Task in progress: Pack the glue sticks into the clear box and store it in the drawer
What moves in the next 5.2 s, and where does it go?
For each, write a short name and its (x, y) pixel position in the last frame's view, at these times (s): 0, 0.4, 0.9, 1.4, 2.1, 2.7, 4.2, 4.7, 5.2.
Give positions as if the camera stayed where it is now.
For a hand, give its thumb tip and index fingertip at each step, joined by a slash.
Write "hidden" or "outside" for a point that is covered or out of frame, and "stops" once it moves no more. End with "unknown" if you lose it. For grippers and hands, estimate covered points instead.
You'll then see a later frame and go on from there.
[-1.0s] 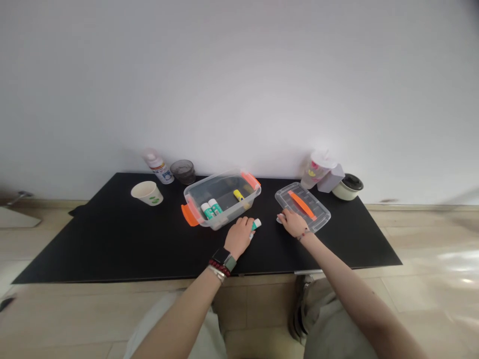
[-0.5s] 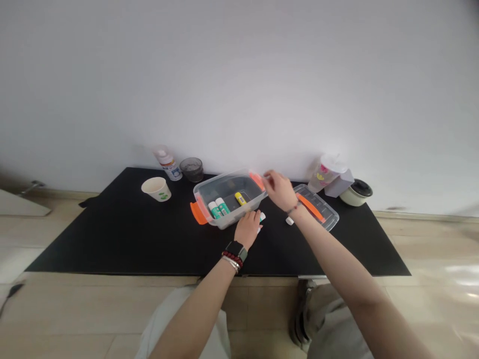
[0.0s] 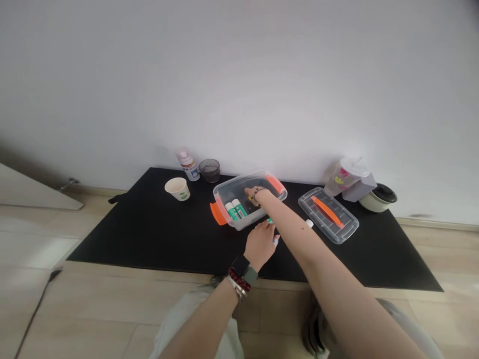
yellow glue stick: (252, 200) (295, 236) (308, 267) (286, 243) (281, 235) (276, 227) (281, 227) stops
green and white glue stick: (239, 208) (239, 208) (239, 208) (239, 208) (239, 208) (267, 181) (286, 238) (291, 237) (298, 235)
green and white glue stick: (232, 211) (232, 211) (232, 211) (232, 211) (232, 211) (232, 211) (232, 211) (232, 211) (244, 188)
yellow glue stick cap: (281, 209) (305, 224) (320, 258) (297, 234) (303, 231) (308, 228) stops
white glue stick cap: (236, 202) (236, 202) (236, 202) (236, 202) (236, 202) (263, 168) (295, 212) stops
white glue stick cap: (229, 206) (229, 206) (229, 206) (229, 206) (229, 206) (229, 206) (229, 206) (229, 206) (239, 177)
left hand: (275, 236)/(276, 228) (300, 248)/(294, 230) (315, 269)/(311, 285) (283, 249)/(283, 246) (285, 234)/(289, 231) (281, 238)/(277, 229) (285, 246)/(280, 241) unknown
right hand: (252, 202)/(247, 195) (297, 222)/(302, 225) (310, 250)/(322, 262) (294, 235)/(296, 233) (244, 200)/(245, 191) (270, 184)/(273, 177) (294, 211)/(294, 208) unknown

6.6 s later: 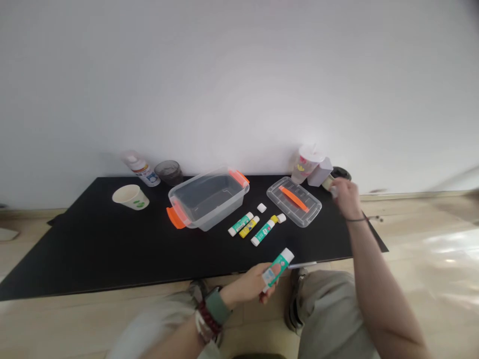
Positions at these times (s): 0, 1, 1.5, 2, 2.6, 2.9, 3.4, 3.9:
green and white glue stick: (278, 268) (262, 229) (261, 229) (262, 235) (269, 231) stops
white glue stick cap: (334, 189) (268, 202) stops
left hand: (280, 258)/(275, 279) (258, 233)/(254, 225) (249, 241)/(246, 236) (257, 274)/(255, 276) (252, 270)/(251, 272) (256, 294)/(238, 298) (193, 188)/(209, 223) (214, 200)/(226, 228)
right hand: (310, 191)/(304, 202) (281, 215)/(279, 212) (282, 232)/(285, 234) (268, 238)/(261, 229) (275, 237)/(271, 233) (298, 305)/(307, 306) (336, 188)/(320, 223) (301, 196)/(292, 222)

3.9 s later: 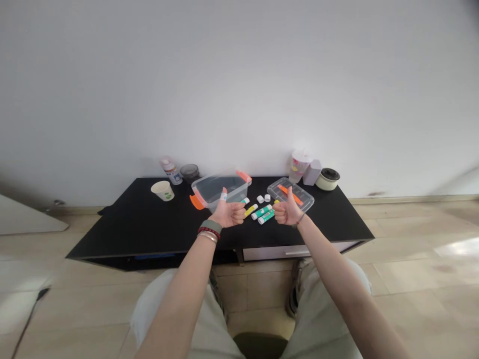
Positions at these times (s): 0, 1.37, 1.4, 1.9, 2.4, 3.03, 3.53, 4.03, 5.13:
green and white glue stick: (261, 211) (261, 211) (261, 211) (261, 211) (261, 211) (261, 211) (261, 211) hidden (278, 229)
green and white glue stick: (266, 216) (255, 223) (255, 223) (255, 216) (255, 220) (259, 223) (261, 220) (260, 221) (254, 216)
white glue stick cap: (278, 205) (278, 205) (278, 205) (280, 206) (284, 211) (269, 212) hidden hidden (258, 211)
left hand: (224, 188)/(232, 208) (263, 230)/(260, 223) (264, 229)/(261, 224) (259, 215)/(257, 223) (261, 219)/(257, 225) (263, 228)/(261, 225) (265, 226)/(264, 228) (266, 220)/(264, 230) (256, 222)/(253, 222)
right hand: (291, 187)/(283, 207) (259, 224)/(257, 221) (258, 224)/(255, 221) (278, 208)/(283, 204) (287, 214)/(287, 211) (269, 219)/(267, 214) (262, 210)/(265, 218) (264, 208)/(265, 218) (274, 229)/(273, 220)

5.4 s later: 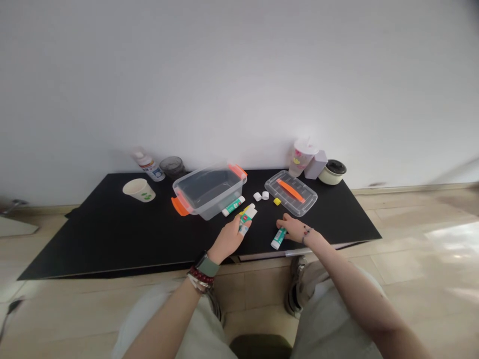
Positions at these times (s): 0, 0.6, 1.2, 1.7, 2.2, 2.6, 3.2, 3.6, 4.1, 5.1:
green and white glue stick: (279, 237) (273, 211) (273, 211) (273, 211) (273, 211) (273, 211) (273, 211) (273, 211) (274, 215) (241, 222)
green and white glue stick: (247, 217) (249, 221) (253, 225) (254, 226) (211, 180) (216, 187) (211, 192) (207, 196) (200, 202) (200, 202)
white glue stick cap: (251, 210) (255, 214) (259, 215) (257, 220) (213, 169) (214, 178) (209, 184) (204, 190) (197, 198) (197, 198)
left hand: (248, 223)/(245, 221) (251, 225)/(249, 222) (257, 227)/(255, 230) (255, 229)/(253, 226) (214, 178)/(209, 180) (220, 187)/(216, 175) unknown
right hand: (287, 236)/(279, 230) (262, 208)/(255, 202) (254, 212)/(257, 221) (255, 207)/(256, 219) (270, 196)/(269, 198) (265, 201)/(266, 198) (264, 203)/(263, 201) (268, 201)/(267, 201) (271, 215)/(276, 207) (269, 196)/(269, 187)

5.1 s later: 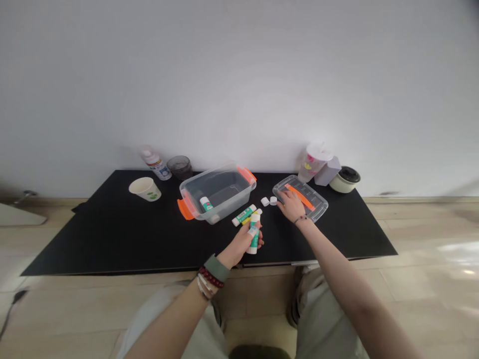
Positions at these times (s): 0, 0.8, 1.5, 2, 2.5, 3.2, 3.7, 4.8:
green and white glue stick: (254, 234) (257, 229) (265, 234) (265, 232) (267, 233) (265, 241) (266, 234) (264, 229)
white glue stick cap: (273, 200) (270, 210) (272, 227) (272, 227) (271, 226) (271, 237) (275, 225) (267, 221)
left hand: (263, 221)/(260, 227) (268, 225)/(264, 218) (273, 238)/(270, 241) (266, 234)/(266, 223) (270, 234)/(269, 235) (270, 242)/(266, 251) (271, 237)/(273, 241) (265, 231)/(263, 220)
right hand: (278, 202)/(277, 192) (268, 216)/(272, 208) (271, 219)/(273, 225) (270, 211)/(268, 219) (268, 214)/(270, 225) (269, 227)/(271, 232) (269, 224)/(269, 229) (269, 209)/(271, 219)

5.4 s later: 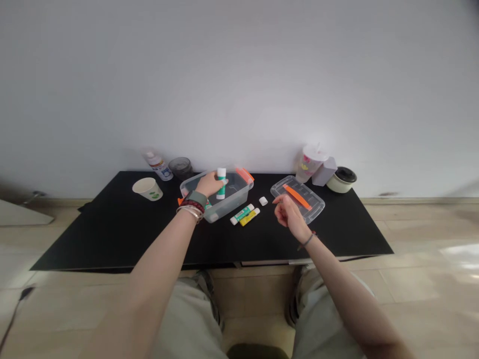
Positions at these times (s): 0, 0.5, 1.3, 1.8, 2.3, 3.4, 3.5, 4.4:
yellow glue stick: (250, 216) (250, 216) (250, 216) (254, 213) (256, 221) (260, 220) (259, 221) (261, 225)
green and white glue stick: (221, 184) (223, 193) (217, 198) (212, 202) stops
yellow glue stick cap: (282, 206) (282, 206) (282, 206) (282, 206) (282, 207) (269, 208) (268, 209) hidden
white glue stick cap: (222, 173) hidden hidden (210, 196) stops
left hand: (227, 181)/(222, 180) (225, 202)/(226, 187) (219, 196)/(218, 188) (253, 222)/(254, 217) (253, 230)/(252, 225) (263, 224)/(264, 220) (263, 223)/(265, 222) (265, 229)/(264, 225)
right hand: (285, 196)/(275, 205) (279, 198)/(273, 204) (279, 199)/(274, 206) (294, 187)/(294, 194) (281, 210)/(280, 207) (271, 204)/(275, 208) (268, 207)/(271, 205) (265, 211)/(268, 220)

